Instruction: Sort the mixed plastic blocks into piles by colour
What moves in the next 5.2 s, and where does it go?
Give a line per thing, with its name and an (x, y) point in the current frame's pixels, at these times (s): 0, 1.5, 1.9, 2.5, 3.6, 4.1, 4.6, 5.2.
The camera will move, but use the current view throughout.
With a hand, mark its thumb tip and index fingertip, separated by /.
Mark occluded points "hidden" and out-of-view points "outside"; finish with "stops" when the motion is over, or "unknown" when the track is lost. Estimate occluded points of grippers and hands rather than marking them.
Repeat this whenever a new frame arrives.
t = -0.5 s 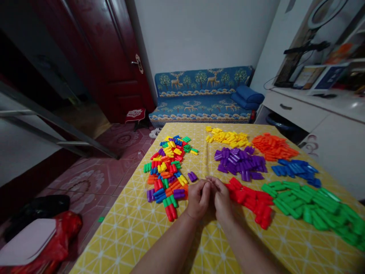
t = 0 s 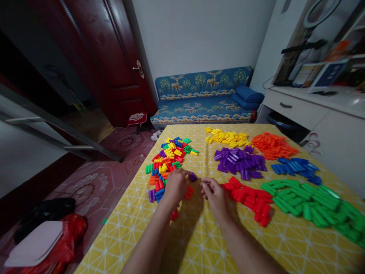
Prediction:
yellow block: hidden (202, 180) (201, 181) (200, 183) (199, 184) stops
heap of mixed-colour blocks: (167, 164) (167, 164) (167, 164) (171, 162) (171, 172) (171, 176) stops
left hand: (187, 179)/(194, 177) (190, 183)/(195, 179) (189, 173)/(194, 170) (197, 157)/(195, 150) (193, 160)/(193, 156) (179, 144)/(178, 139) (185, 150)/(184, 146) (177, 145)/(177, 145)
right hand: (202, 183)/(202, 181) (206, 180)/(207, 176) unknown

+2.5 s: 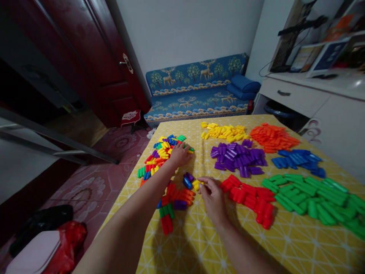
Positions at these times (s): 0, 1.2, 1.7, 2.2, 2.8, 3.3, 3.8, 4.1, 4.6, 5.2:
blue block: (188, 183) (188, 183) (188, 183) (188, 183) (188, 183) (188, 183) (188, 184) (189, 185) (190, 186) (189, 192)
heap of mixed-colour blocks: (163, 164) (164, 175) (166, 178) (167, 179) (166, 178) (170, 177) (166, 175) stops
left hand: (192, 155)/(190, 148) (188, 159)/(188, 154) (172, 142)/(172, 137) (180, 148)/(178, 144) (169, 145)/(170, 144) (183, 165)/(185, 156) (200, 213)/(202, 186) (196, 194)/(198, 180) (187, 192)/(189, 177) (188, 196)/(190, 181)
right hand: (201, 184)/(198, 181) (200, 185)/(196, 183) (199, 185)/(195, 183) (199, 184)/(194, 184) (198, 184)/(194, 184) (197, 185)/(194, 184) (200, 184)/(197, 182) (200, 182)/(202, 175) (196, 187)/(195, 180) (195, 194)/(188, 185)

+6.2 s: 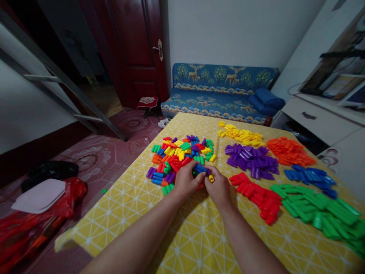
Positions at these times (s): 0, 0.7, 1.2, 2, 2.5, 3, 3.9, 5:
purple block: (208, 172) (245, 156) hidden hidden hidden hidden hidden hidden
yellow block: (211, 178) (208, 179) (208, 179) (207, 169) (235, 134) hidden hidden hidden
right hand: (207, 176)/(203, 168) (243, 159)/(247, 155) (216, 170)/(217, 163) (210, 169)/(208, 168) (232, 134)/(232, 133) (208, 160)/(212, 155) (210, 148)/(210, 144) (230, 155)/(232, 149)

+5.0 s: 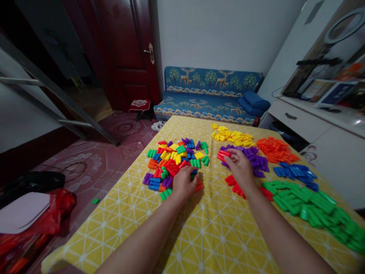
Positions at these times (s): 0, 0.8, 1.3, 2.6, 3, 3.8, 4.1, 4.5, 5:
blue block: (194, 173) (194, 173) (195, 173) (207, 177) (208, 179) (300, 167) hidden hidden hidden
left hand: (197, 176)/(198, 170) (197, 175)/(198, 170) (196, 179)/(198, 169) (206, 178)/(206, 172) (203, 176)/(207, 173) (202, 177)/(206, 176) (201, 177)/(206, 175) (200, 175)/(204, 173) (196, 169)/(201, 164)
right hand: (225, 157)/(226, 151) (252, 174)/(244, 174) (232, 176)/(229, 174) (206, 182)/(206, 169) (207, 181)/(207, 175) (309, 157)/(306, 162) unknown

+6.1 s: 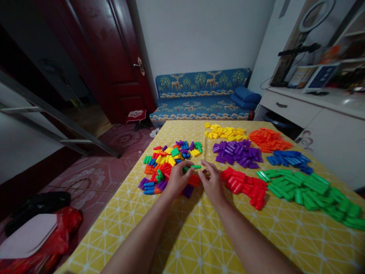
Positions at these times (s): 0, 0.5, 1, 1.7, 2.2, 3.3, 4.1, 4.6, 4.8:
green block: (187, 169) (187, 165) (185, 165) (186, 165) (196, 172) (279, 171) hidden hidden hidden
green block: (196, 167) (197, 167) (234, 171) (294, 177) hidden hidden hidden hidden hidden
orange block: (194, 180) (194, 180) (194, 180) (194, 180) (194, 180) (195, 178) (200, 182) (255, 141) (259, 141)
left hand: (193, 167)/(195, 165) (188, 169)/(188, 161) (185, 166)/(186, 160) (186, 166)/(187, 160) (194, 171)/(194, 166) (195, 182)/(202, 172) (199, 176)/(202, 176) stops
right hand: (201, 171)/(200, 161) (200, 172)/(197, 164) (188, 163)/(186, 164) (289, 174)/(286, 170) (205, 179)/(202, 168) (274, 167)/(274, 161) (203, 182)/(201, 178) (260, 136)/(261, 137) unknown

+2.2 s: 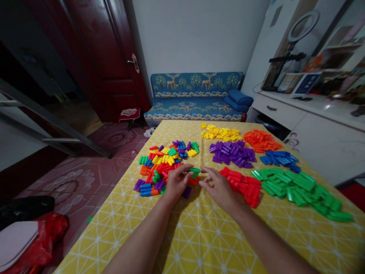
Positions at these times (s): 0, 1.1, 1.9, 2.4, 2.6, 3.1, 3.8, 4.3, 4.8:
green block: (194, 173) (272, 171) hidden hidden hidden hidden hidden hidden hidden
orange block: (193, 181) (193, 178) (200, 183) (252, 142) (255, 142) hidden hidden hidden hidden
yellow block: (192, 153) (192, 153) (192, 153) (192, 153) (192, 153) (192, 153) hidden hidden (184, 173)
bunch of green blocks: (195, 146) (195, 146) (195, 146) (195, 146) (195, 146) (195, 146) (195, 146) (198, 148) (193, 163)
left hand: (192, 172)/(192, 166) (193, 182)/(199, 172) (197, 176)/(201, 176) (197, 175)/(200, 175) (197, 175)/(199, 175) (196, 175)/(199, 175) (199, 160)/(199, 153) (197, 153)/(202, 148) (189, 166)/(193, 163)
right hand: (203, 180)/(200, 168) (268, 167)/(268, 161) (201, 182)/(199, 179) (254, 137)/(255, 138) unknown

